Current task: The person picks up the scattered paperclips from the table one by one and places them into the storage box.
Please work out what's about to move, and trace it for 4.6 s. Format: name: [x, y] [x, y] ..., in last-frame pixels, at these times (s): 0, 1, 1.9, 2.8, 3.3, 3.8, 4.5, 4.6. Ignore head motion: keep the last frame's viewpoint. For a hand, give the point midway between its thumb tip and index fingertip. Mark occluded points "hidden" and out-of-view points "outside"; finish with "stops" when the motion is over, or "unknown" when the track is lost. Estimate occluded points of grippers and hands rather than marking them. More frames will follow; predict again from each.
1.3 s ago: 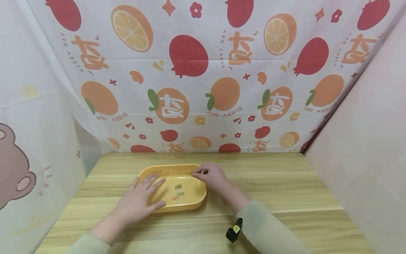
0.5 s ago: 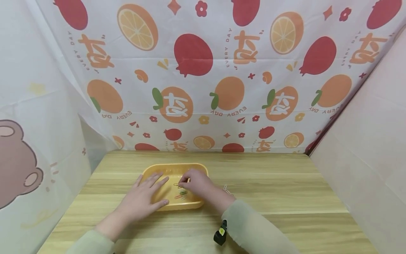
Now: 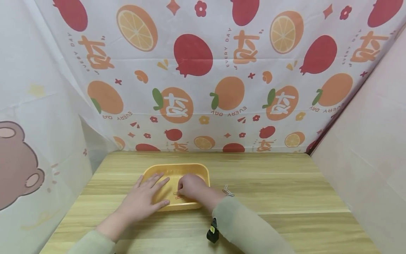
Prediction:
right hand: [167, 196] [165, 189] [182, 169] [220, 189] [223, 194] stops

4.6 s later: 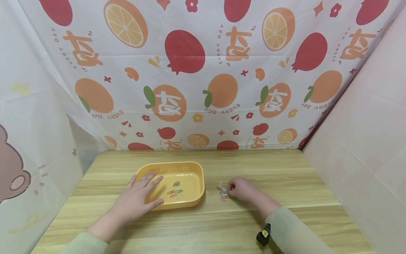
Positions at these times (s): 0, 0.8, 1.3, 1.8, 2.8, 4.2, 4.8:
blue paperclip: [225, 193] [225, 193] [225, 192] [225, 191] [223, 190] [223, 184] [214, 177]
right hand: [218, 194] [220, 195] [219, 195] [217, 192] [215, 194] [214, 187] [203, 181]

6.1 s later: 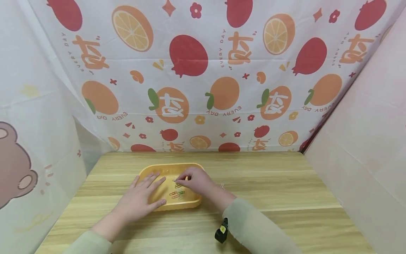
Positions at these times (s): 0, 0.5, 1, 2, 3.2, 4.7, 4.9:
blue paperclip: [174, 181] [176, 191] [177, 193] stops
right hand: [164, 183] [167, 194] [170, 195] [167, 194] [207, 187] [216, 199] [217, 200]

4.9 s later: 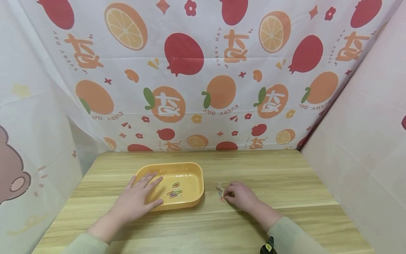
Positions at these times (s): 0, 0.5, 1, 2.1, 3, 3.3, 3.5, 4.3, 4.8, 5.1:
dark red paperclip: [223, 198] [224, 198] [224, 197] [216, 184] [175, 180] [171, 182] [171, 184] [167, 190] stops
right hand: [214, 199] [215, 200] [215, 198] [206, 186] [166, 182] [162, 185] [162, 186] [157, 193] [155, 190] [156, 188]

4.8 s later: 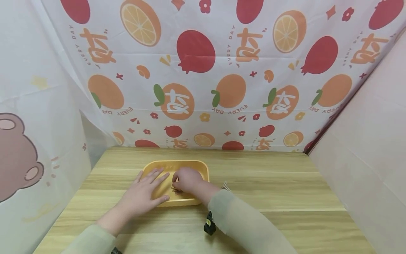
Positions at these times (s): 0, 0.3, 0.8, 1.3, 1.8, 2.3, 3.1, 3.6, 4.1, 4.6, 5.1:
right hand: [162, 186] [163, 184] [170, 179] [192, 176] [214, 189] [222, 196] [217, 202] stops

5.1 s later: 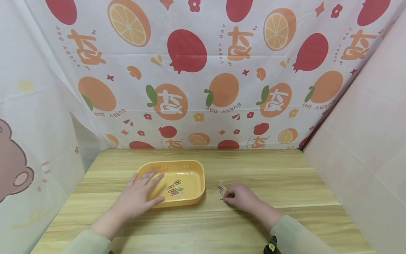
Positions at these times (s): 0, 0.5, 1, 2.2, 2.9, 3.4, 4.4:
pink paperclip: [222, 199] [222, 199] [223, 196] [193, 173] [180, 181] [184, 190] [186, 193]
right hand: [213, 202] [213, 201] [213, 197] [184, 173] [170, 184] [176, 191] [171, 186]

